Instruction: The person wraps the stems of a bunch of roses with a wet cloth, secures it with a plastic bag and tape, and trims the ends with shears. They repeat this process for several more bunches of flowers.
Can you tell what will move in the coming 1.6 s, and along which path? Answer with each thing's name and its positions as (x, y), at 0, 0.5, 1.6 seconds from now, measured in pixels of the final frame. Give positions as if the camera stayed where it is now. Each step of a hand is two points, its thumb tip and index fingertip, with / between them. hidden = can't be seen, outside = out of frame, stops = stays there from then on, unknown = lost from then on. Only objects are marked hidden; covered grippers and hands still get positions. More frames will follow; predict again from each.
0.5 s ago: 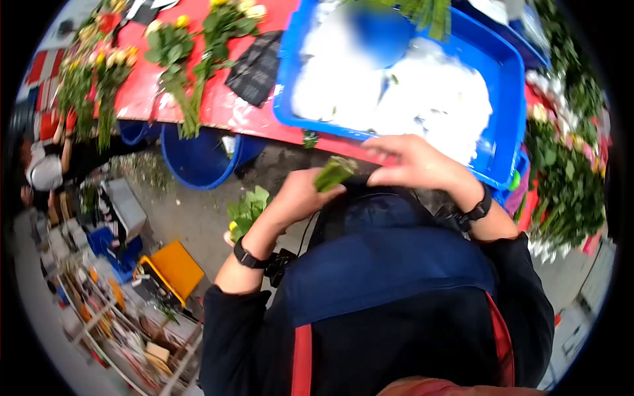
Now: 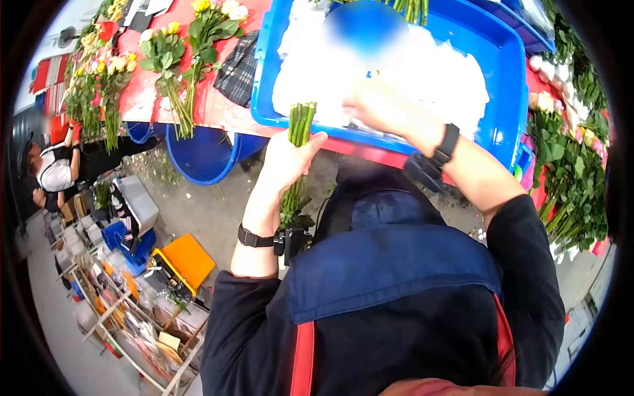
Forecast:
bunch of roses with trimmed green stems: (300, 127) (279, 125) (290, 93)
white wet cloth: hidden (340, 78) (322, 77)
left hand: (323, 137)/(314, 150) (302, 134)/(298, 141) (309, 107)/(305, 109)
right hand: (349, 109)/(352, 107) (354, 73)/(344, 71) (327, 72)/(317, 67)

